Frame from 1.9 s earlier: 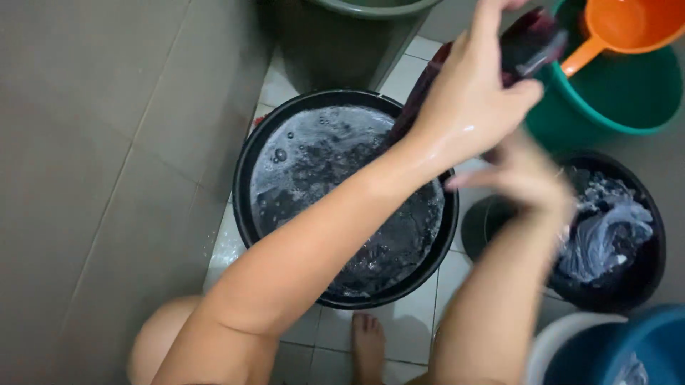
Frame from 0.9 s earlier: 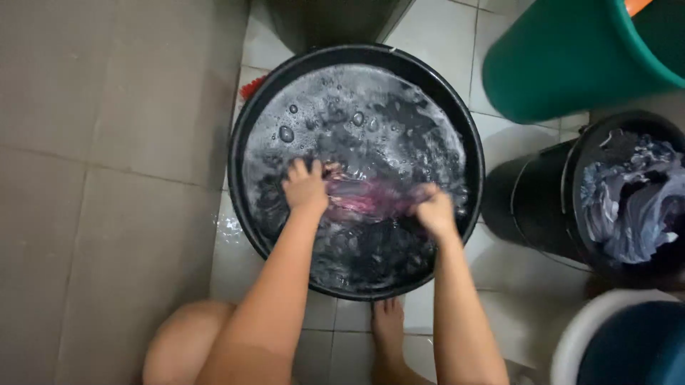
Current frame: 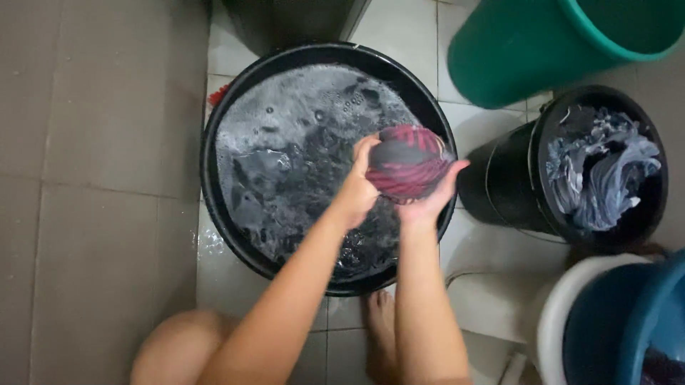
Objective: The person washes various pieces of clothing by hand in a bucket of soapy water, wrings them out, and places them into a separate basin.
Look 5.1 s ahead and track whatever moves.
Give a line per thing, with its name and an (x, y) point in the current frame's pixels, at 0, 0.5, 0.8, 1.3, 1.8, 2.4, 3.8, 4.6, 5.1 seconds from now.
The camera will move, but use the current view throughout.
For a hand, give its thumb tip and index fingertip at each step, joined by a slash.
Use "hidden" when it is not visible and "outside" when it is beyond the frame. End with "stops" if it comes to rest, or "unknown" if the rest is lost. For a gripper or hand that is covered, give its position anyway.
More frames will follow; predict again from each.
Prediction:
maroon and gray patterned garment: (408, 164) (395, 176) (412, 172) (411, 202) (403, 230) (448, 184) (583, 142) stops
dark garment with orange and blue print: hidden hidden hidden hidden hidden outside outside outside (505, 159)
left hand: (396, 181)/(384, 140) (363, 134)/(385, 145) (394, 147)/(385, 149) (454, 250)/(451, 243) (432, 271)/(424, 263) (416, 152)/(423, 163) outside (652, 334)/(676, 318) (429, 178)/(426, 154)
right hand: (466, 162)/(428, 138) (436, 155)/(428, 141) (440, 148)/(415, 148) (395, 185)/(381, 183) (389, 201)/(387, 207) (517, 199)/(542, 168) outside outside (556, 166)/(545, 147)

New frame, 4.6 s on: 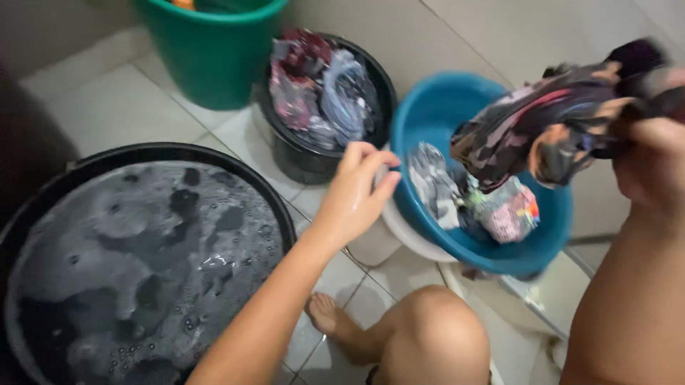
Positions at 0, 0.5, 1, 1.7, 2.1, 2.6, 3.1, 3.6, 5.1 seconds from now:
dark garment with orange and blue print: (546, 123) (151, 180) (160, 240) (136, 255) (137, 249) (188, 266) (159, 236) (158, 245) (178, 278)
left hand: (396, 177)/(395, 155) (200, 206)/(180, 190) (184, 257)/(157, 248) (159, 239)/(172, 230) (115, 253)/(71, 254) (175, 254)/(189, 255) (168, 254)/(161, 256) (130, 287)/(97, 301) (153, 273)/(142, 278)
right hand: (622, 132)/(622, 112) (239, 128)/(220, 120) (193, 230)/(178, 201) (135, 271)/(135, 253) (210, 227)/(217, 215) (210, 214)/(206, 213) (202, 243)/(200, 229) (254, 207)/(251, 190) (182, 245)/(171, 214)

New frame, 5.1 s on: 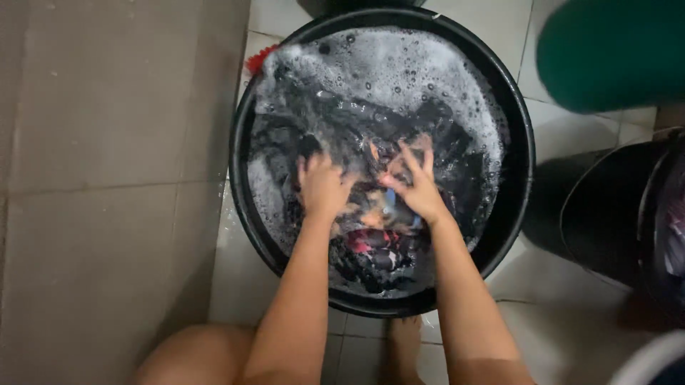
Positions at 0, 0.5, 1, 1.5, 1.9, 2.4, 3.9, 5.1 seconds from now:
dark garment with orange and blue print: (377, 214) (373, 176) (378, 197) (368, 206) (358, 193) (376, 195) (400, 184) (379, 191)
left hand: (352, 175)/(340, 166) (371, 164)/(381, 158) (339, 142)/(323, 144) (340, 162)/(330, 159) (371, 154)/(383, 155) (368, 169)/(357, 140) (360, 165)/(344, 127) (363, 140)/(362, 148)
right hand: (390, 178)/(409, 147) (342, 205)/(359, 188) (419, 162)/(432, 158) (390, 194)/(395, 165) (355, 187)/(366, 192) (386, 197)/(403, 160) (432, 188)/(460, 167) (412, 154)/(422, 157)

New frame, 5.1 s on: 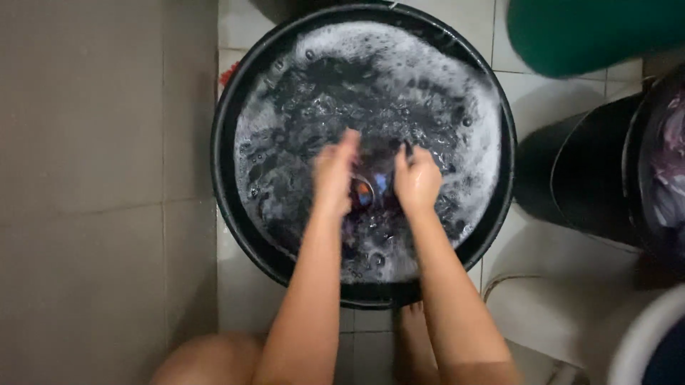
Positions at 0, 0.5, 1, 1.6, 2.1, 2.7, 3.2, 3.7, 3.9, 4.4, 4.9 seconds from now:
dark garment with orange and blue print: (371, 190) (368, 199) (375, 193) (396, 148) (421, 167) (395, 179) (427, 202) (641, 208) outside (396, 184) (390, 185)
left hand: (350, 142)/(350, 149) (343, 160)/(341, 151) (365, 152)/(374, 154) (360, 195)/(358, 177) (366, 149)/(357, 135) (361, 200)/(356, 153) (373, 195)/(364, 154) outside outside (315, 154)/(307, 155) (366, 214)/(337, 166)
right hand: (401, 150)/(412, 152) (383, 184)/(394, 169) (380, 156)/(388, 165) (408, 192)/(418, 181) (517, 174)/(514, 174) (448, 212)/(451, 169) (495, 202)/(482, 178) (605, 287)/(679, 161) (435, 235)/(449, 180) (448, 199)/(458, 180) (419, 209)/(417, 174)

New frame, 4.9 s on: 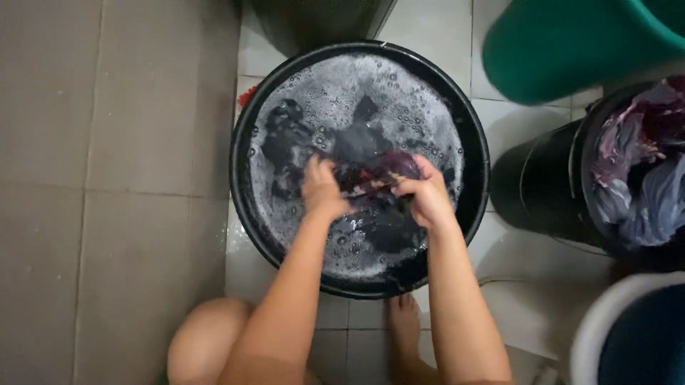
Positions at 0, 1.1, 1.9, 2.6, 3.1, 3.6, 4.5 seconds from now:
dark garment with orange and blue print: (377, 178) (418, 169) (425, 203) (423, 175) (658, 169) outside outside
left hand: (357, 204)/(332, 161) (380, 134)/(414, 151) (464, 260)/(460, 255) (403, 174)/(395, 178) (502, 182)/(482, 171) (618, 288)/(621, 262) outside
right hand: (398, 192)/(397, 163) (468, 148)/(465, 123) (408, 187)/(396, 186) (447, 158)/(430, 152) outside outside outside

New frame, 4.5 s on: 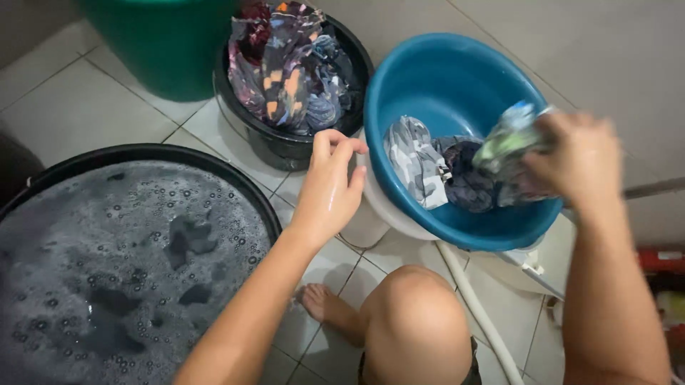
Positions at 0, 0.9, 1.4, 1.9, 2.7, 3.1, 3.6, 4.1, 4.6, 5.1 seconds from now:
pale green and pink printed garment: (514, 153) (84, 252) (119, 283) (19, 317) (117, 300) (28, 334) (56, 327) (94, 321) (82, 326) (83, 280)
left hand: (362, 170)/(362, 150) (57, 288)/(65, 293) (153, 305)/(114, 288) (33, 332)/(50, 301) (130, 306)/(84, 300) (25, 323)/(44, 294) (28, 344)/(34, 344) (81, 331)/(83, 330) (51, 316)/(73, 303) (112, 297)/(111, 288)
right hand: (533, 159)/(540, 130) (142, 219)/(139, 199) (137, 267)/(94, 255) (51, 371)/(40, 358) (113, 285)/(67, 264) (51, 372)/(32, 350) (80, 281)/(58, 261) (101, 293)/(87, 274) (78, 282)/(88, 273) (102, 252)/(84, 233)

